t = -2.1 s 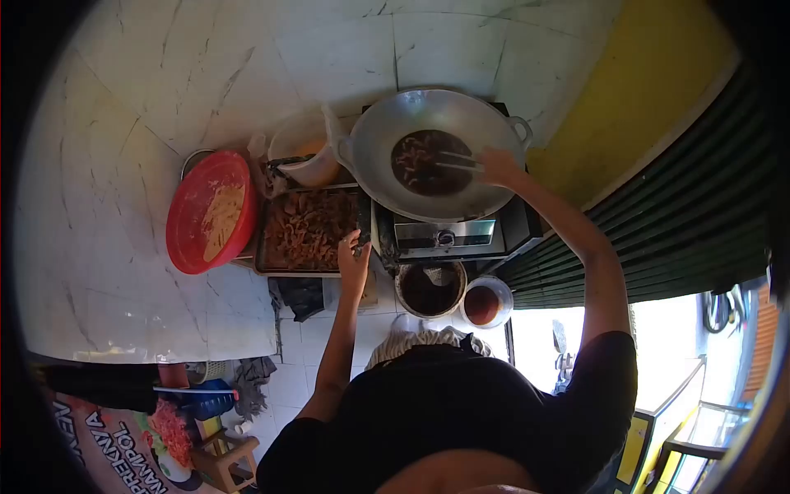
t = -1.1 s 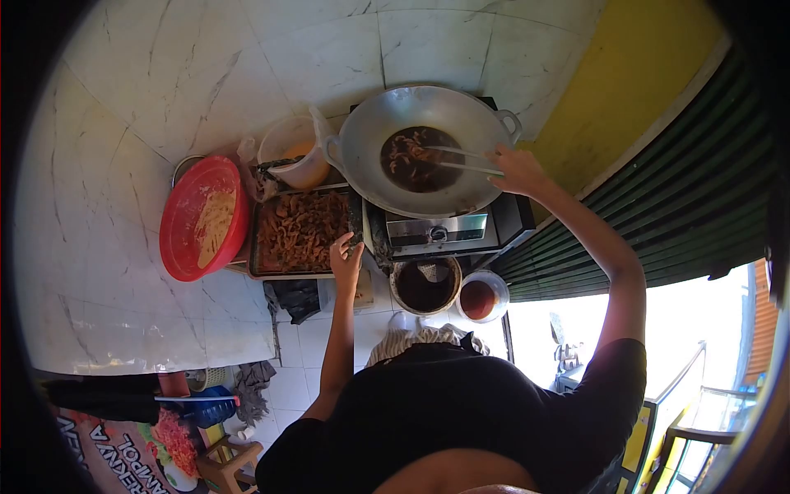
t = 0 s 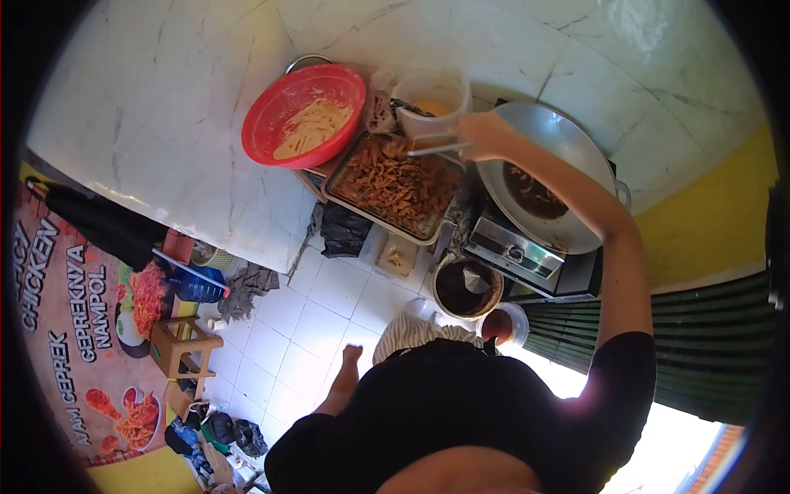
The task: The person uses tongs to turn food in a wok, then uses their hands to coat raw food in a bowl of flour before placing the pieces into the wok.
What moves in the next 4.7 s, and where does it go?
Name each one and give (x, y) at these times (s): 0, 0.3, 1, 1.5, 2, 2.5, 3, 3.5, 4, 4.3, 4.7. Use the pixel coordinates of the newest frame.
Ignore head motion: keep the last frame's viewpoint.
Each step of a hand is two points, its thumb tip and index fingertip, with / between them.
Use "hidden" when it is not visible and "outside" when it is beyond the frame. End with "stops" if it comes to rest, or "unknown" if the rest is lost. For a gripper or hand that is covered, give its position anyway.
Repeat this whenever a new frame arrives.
metal tongs: (441, 146) (416, 152) (583, 170) (575, 205) (569, 191) (570, 209) (580, 222) (531, 149) (430, 161) (510, 138) (583, 184)
clump of fried strips: hidden hidden hidden hidden hidden hidden (539, 194) (476, 128) hidden hidden hidden
left hand: (363, 344)/(357, 349) (363, 361)/(362, 365) (405, 249)/(405, 244) (456, 223)/(444, 208) (455, 224)/(445, 209) (456, 224)/(446, 208) (455, 223)/(444, 208) (385, 290)/(384, 289) (365, 347)/(366, 348) (368, 323)/(369, 320) (405, 253)/(404, 247)
right hand: (469, 151)/(463, 135) (441, 154)/(441, 145) (599, 196)/(606, 170) (583, 231)/(595, 202) (578, 213)/(585, 200) (581, 230)/(583, 211) (594, 249)/(596, 228) (568, 174)/(562, 148) (455, 164)/(454, 154) (532, 162)/(525, 135) (597, 213)/(606, 188)

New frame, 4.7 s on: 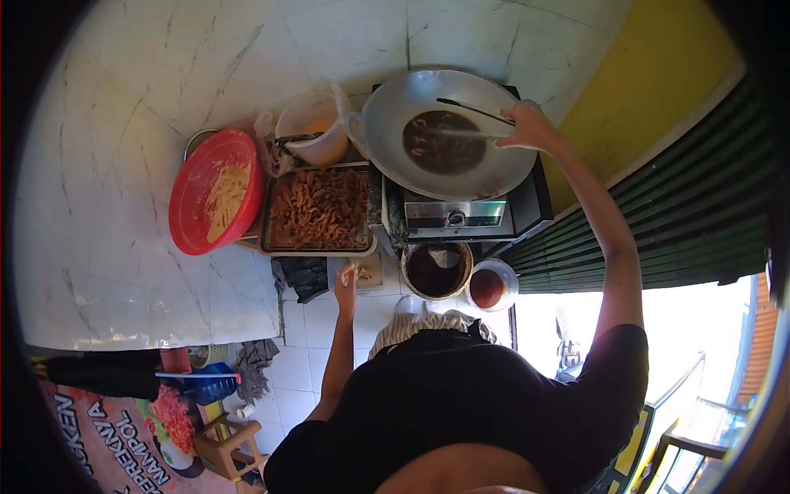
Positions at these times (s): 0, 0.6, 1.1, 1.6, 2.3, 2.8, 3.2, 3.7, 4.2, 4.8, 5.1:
metal tongs: (478, 123) (476, 137) (491, 162) (502, 151) (497, 157) (502, 167) (507, 156) (394, 126) (282, 212) (403, 107) (477, 132)
clump of fried strips: hidden hidden hidden hidden hidden (461, 164) (460, 149) (339, 139) hidden hidden hidden
left hand: (354, 271)/(351, 265) (379, 221)/(367, 211) (379, 222)/(367, 211) (380, 221)/(367, 211) (380, 221)/(367, 211) (380, 221)/(367, 210) (380, 222)/(365, 210) (357, 325)/(353, 325) (376, 379)/(379, 380) (344, 329)/(342, 324) (356, 251)/(352, 245)
right hand: (504, 144)/(504, 115) (497, 152)/(496, 129) (513, 179)/(511, 159) (522, 165)/(524, 144) (516, 170)/(518, 155) (528, 178)/(525, 164) (534, 174)/(528, 156) (444, 129)/(426, 106) (301, 197)/(295, 188) (448, 122)/(434, 92) (507, 153)/(506, 118)

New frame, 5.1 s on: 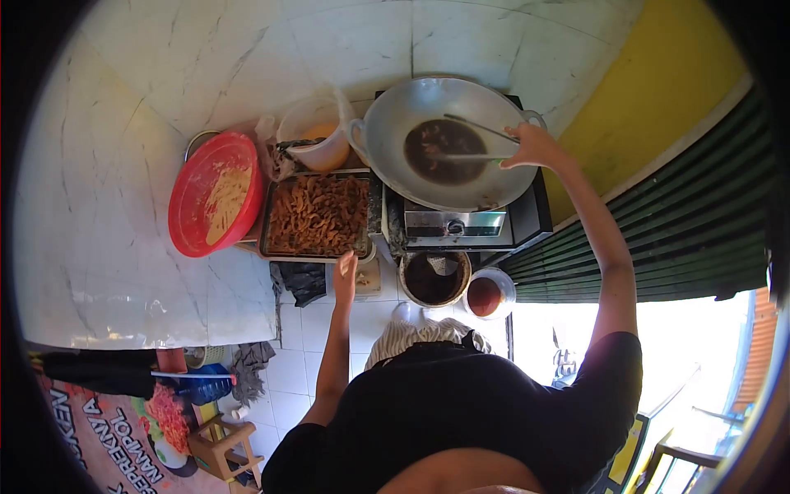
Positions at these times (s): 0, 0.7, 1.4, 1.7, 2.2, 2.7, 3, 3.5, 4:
metal tongs: (479, 143) (471, 144) (486, 172) (489, 173) (490, 150) (491, 158) (498, 167) (506, 177) (453, 140)
clump of fried strips: hidden hidden hidden hidden hidden hidden hidden (466, 171) (399, 140)
left hand: (355, 259)/(351, 252) (379, 231)/(366, 220) (379, 231)/(365, 220) (379, 230)/(366, 219) (378, 231)/(364, 220) (378, 231)/(365, 220) (378, 230)/(364, 221) (379, 230)/(367, 220) (361, 281)/(356, 275)
right hand: (509, 165)/(508, 130) (490, 162)/(490, 141) (511, 186)/(507, 171) (515, 190)/(510, 166) (510, 166)/(517, 150) (511, 173)/(511, 156) (526, 183)/(524, 169) (535, 192)/(533, 177) (495, 159)/(485, 133)

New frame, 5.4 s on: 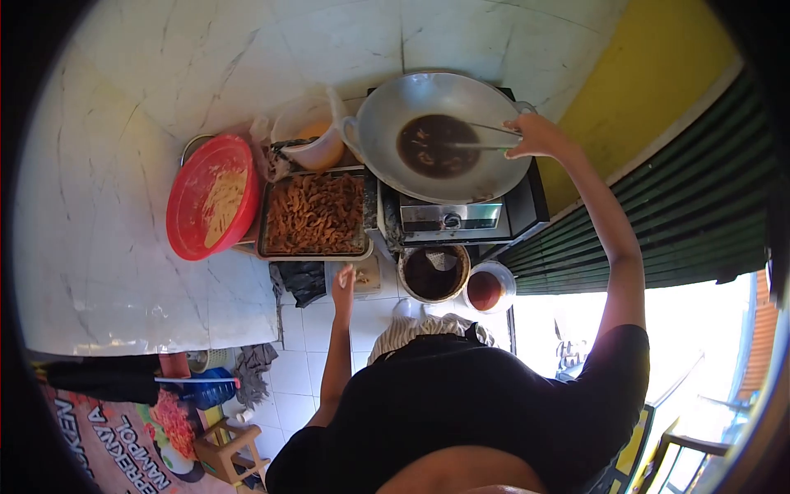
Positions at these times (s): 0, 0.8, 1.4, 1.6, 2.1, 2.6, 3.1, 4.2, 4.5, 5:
metal tongs: (485, 137) (464, 143) (475, 158) (485, 167) (496, 173) (478, 146) (315, 186) (486, 146) (468, 146) (482, 161)
left hand: (353, 272)/(350, 266) (375, 225)/(362, 216) (375, 226)/(364, 216) (375, 225)/(362, 216) (374, 226)/(362, 216) (366, 237)/(353, 231) (366, 382)/(368, 384) (356, 247)/(353, 243) (375, 232)/(363, 224) (376, 232)/(363, 224)
right hand: (513, 155)/(509, 125) (489, 160)/(493, 146) (497, 176)/(495, 157) (507, 181)/(503, 165) (523, 186)/(517, 170) (514, 166)/(503, 141) (342, 182)/(328, 172) (509, 162)/(504, 132) (489, 161)/(494, 148) (503, 176)/(502, 162)

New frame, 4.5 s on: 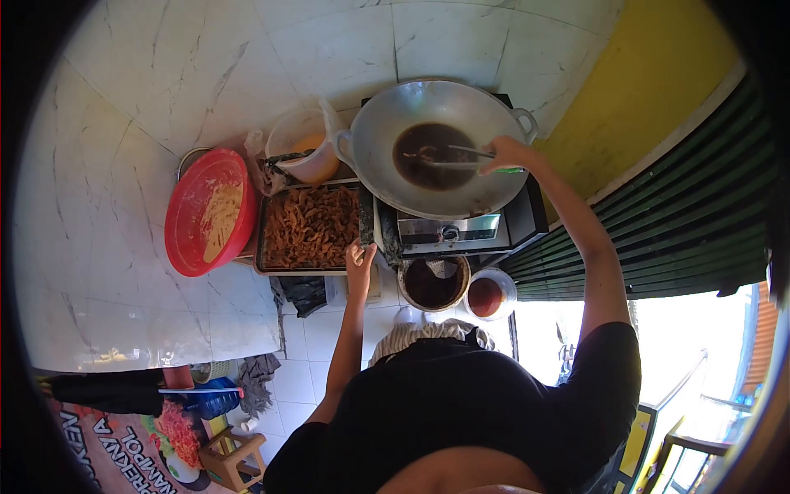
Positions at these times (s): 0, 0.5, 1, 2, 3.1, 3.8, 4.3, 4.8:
metal tongs: (464, 158) (479, 173) (490, 183) (483, 170) (499, 182) (305, 197) (288, 213) (464, 149)
left hand: (372, 247)/(360, 239) (373, 247)/(360, 239) (373, 247)/(360, 239) (373, 246)/(361, 239) (372, 247)/(361, 239) (356, 382)/(356, 384) (366, 369)/(365, 369) (345, 317)/(345, 314)
right hand: (486, 173)/(491, 158) (500, 188)/(499, 173) (516, 198)/(511, 179) (506, 189)/(506, 169) (525, 199)/(516, 176) (330, 193)/(317, 179) (313, 209)/(303, 192) (497, 168)/(490, 133)

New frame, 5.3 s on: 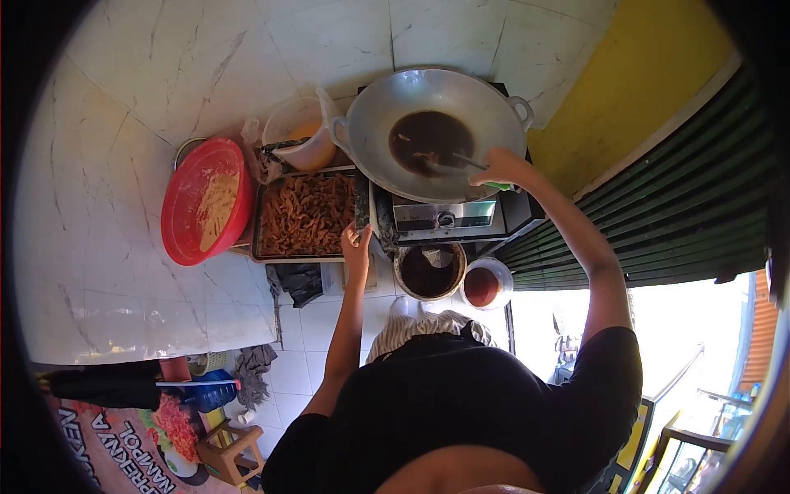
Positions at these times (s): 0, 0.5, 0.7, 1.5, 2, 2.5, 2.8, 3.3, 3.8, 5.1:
metal tongs: (464, 167) (470, 178) (481, 179) (323, 190) (306, 194) (486, 147) (490, 164) (488, 170) (492, 172) (346, 161)
clump of fried strips: hidden hidden hidden hidden hidden hidden hidden hidden (458, 166) (302, 175)
left hand: (369, 227)/(357, 221) (368, 227)/(356, 221) (368, 228)/(355, 221) (362, 365)/(363, 367) (370, 357)/(372, 358) (345, 272)/(345, 268) (365, 232)/(359, 225) (362, 233)/(354, 228) (361, 217)/(354, 211) (362, 353)/(362, 355)
right hand: (479, 184)/(493, 177) (490, 194)/(490, 177) (507, 193)/(498, 174) (355, 194)/(337, 174) (330, 195)/(322, 180) (512, 168)/(522, 150) (503, 180)/(520, 171) (504, 188)/(514, 176) (516, 190)/(512, 173) (386, 165)/(366, 146)

